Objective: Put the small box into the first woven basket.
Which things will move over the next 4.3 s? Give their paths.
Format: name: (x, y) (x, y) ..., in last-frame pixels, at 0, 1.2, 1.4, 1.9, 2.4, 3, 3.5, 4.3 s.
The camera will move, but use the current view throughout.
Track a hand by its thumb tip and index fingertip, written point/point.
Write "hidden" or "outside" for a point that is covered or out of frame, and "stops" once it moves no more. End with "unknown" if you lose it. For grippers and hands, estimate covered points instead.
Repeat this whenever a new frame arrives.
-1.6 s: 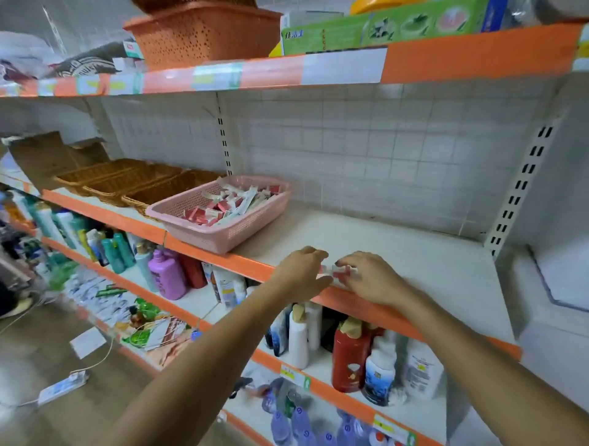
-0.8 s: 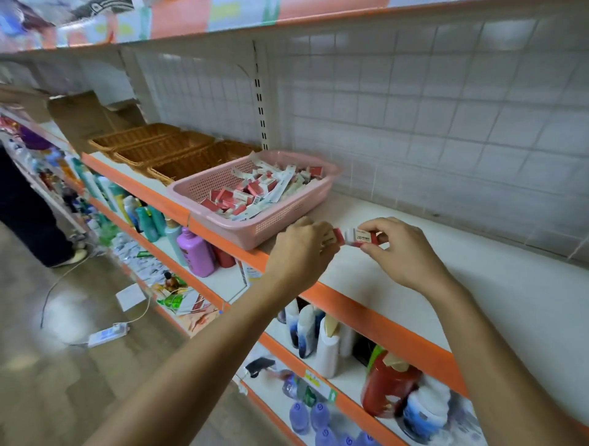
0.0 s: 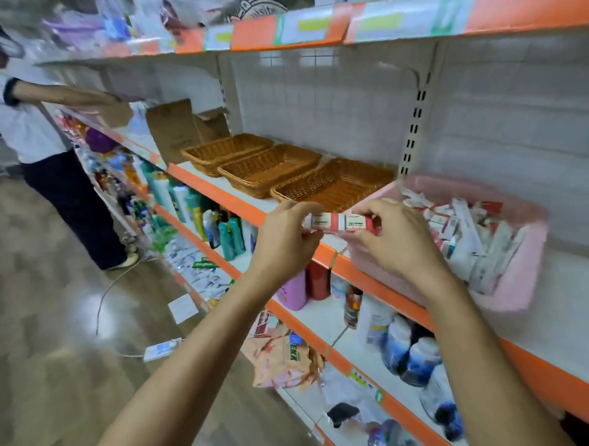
small red and white box: (322, 222) (200, 145) (197, 142) (221, 134) (246, 145) (252, 152) stops
small red and white box: (356, 223) (212, 143) (206, 141) (230, 136) (247, 143) (254, 152) stops
left hand: (317, 232)/(322, 207) (198, 148)/(200, 140) (193, 144)/(198, 136) (220, 135)/(223, 129) (241, 142)/(245, 141) (248, 147)/(252, 148) (248, 147)/(251, 148) (252, 138)/(258, 138)
right hand: (355, 230)/(349, 212) (211, 144)/(212, 136) (205, 142)/(207, 135) (229, 138)/(234, 136) (248, 142)/(252, 142) (255, 150)/(259, 149) (253, 148)/(259, 148) (249, 140)/(259, 137)

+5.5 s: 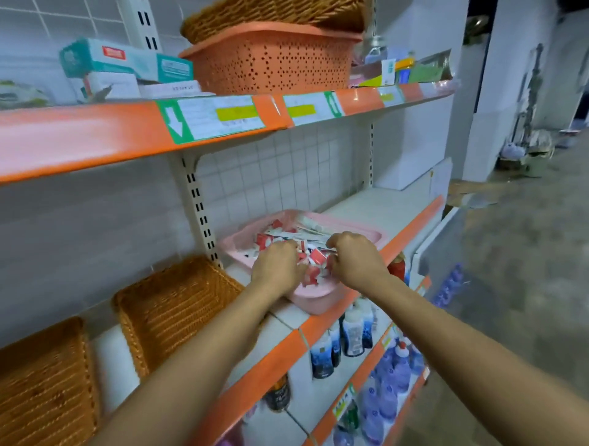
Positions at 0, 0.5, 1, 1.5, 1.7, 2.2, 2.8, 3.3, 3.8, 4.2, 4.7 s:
small red and white box: hidden hidden (286, 255) (268, 265) (244, 285) (92, 409) outside outside outside outside outside
small red and white box: hidden hidden (309, 239) (310, 238) (285, 255) (139, 382) outside outside outside outside outside
left hand: (303, 262)/(293, 255) (301, 255)/(285, 253) (309, 255)/(288, 253) (288, 262)/(272, 249) (270, 278)/(252, 269) (124, 406)/(102, 390) outside outside outside outside outside
right hand: (337, 257)/(333, 251) (314, 253)/(311, 247) (311, 242)/(301, 238) (297, 248)/(290, 244) (280, 268)/(266, 261) (150, 392)/(127, 375) outside outside outside outside outside

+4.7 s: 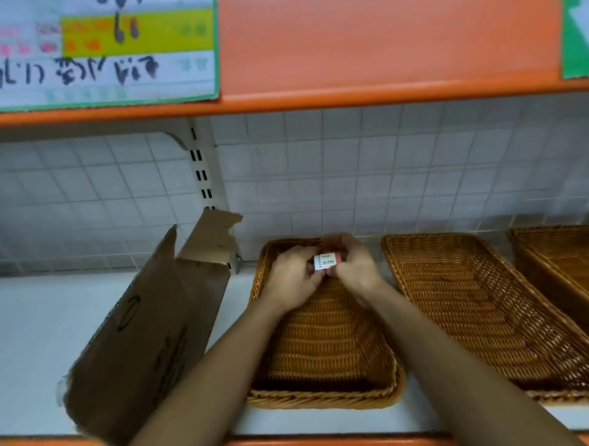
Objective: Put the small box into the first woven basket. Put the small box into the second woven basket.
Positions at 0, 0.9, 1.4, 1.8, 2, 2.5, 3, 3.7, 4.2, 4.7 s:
small red and white box: (327, 261) (322, 279) stops
left hand: (325, 268)/(325, 254) (291, 279)/(293, 269) (294, 280)/(293, 267) (293, 278)/(293, 268) (291, 278)/(293, 268) (337, 262)/(340, 252) outside outside outside outside
right hand: (327, 270)/(319, 242) (322, 279)/(326, 264) (325, 276)/(328, 267) (327, 274)/(329, 267) (330, 273)/(330, 266) (356, 267)/(354, 252) outside outside outside outside

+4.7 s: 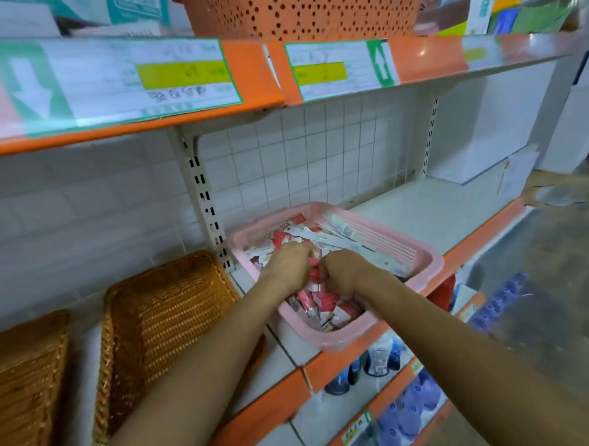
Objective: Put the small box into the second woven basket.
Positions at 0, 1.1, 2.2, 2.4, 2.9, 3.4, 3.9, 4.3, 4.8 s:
small red and white box: (313, 261) (110, 370) outside outside outside outside outside outside outside
small red and white box: hidden (160, 347) outside outside outside outside outside outside outside
left hand: (302, 262)/(310, 259) (131, 389)/(108, 363) outside outside outside outside outside outside outside
right hand: (326, 275)/(321, 276) (150, 320)/(144, 351) outside outside outside outside outside outside outside

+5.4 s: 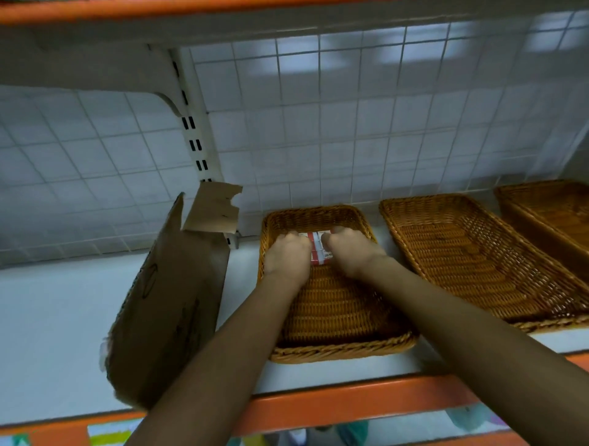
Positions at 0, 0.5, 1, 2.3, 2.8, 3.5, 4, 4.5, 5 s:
small red and white box: hidden hidden hidden hidden outside outside (588, 250) (383, 251) (304, 236)
small red and white box: hidden hidden hidden hidden outside outside outside (422, 243) (331, 230)
left hand: (304, 254)/(300, 242) (410, 232)/(403, 219) outside outside outside outside (586, 271)/outside (404, 252)/(406, 238) (324, 223)/(330, 219)
right hand: (325, 256)/(322, 238) (417, 238)/(416, 225) outside outside outside outside outside (414, 231)/(410, 253) (339, 219)/(331, 232)

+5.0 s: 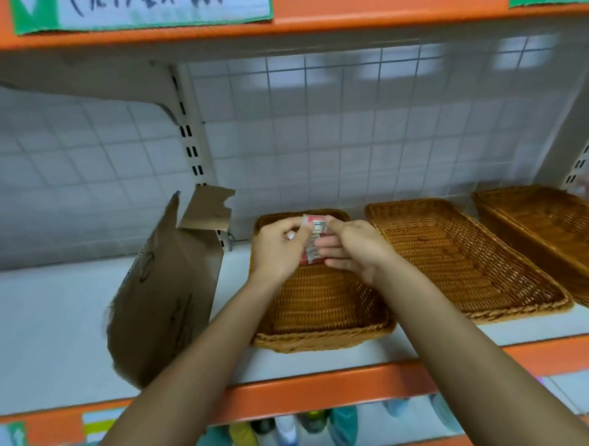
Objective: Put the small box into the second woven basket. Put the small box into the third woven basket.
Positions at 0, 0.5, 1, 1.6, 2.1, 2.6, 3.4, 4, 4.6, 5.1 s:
small red and white box: (292, 235) (293, 240) (288, 237) (300, 243) (308, 248) (302, 266) (302, 267) (300, 269) hidden hidden
small red and white box: (316, 227) (321, 248) (316, 262) (315, 267) (315, 267) (317, 265) (318, 265) hidden hidden hidden
left hand: (310, 222)/(316, 219) (301, 244)/(291, 229) (292, 234)/(291, 224) (294, 250)/(303, 237) (309, 256)/(310, 235) (290, 261)/(287, 254) (293, 262)/(286, 250) (385, 234)/(381, 224) outside outside
right hand: (324, 219)/(317, 231) (322, 249)/(322, 242) (319, 259)/(319, 249) (310, 254)/(311, 223) (312, 255)/(313, 242) (320, 261)/(320, 251) (318, 261)/(320, 250) (387, 239)/(384, 224) outside outside

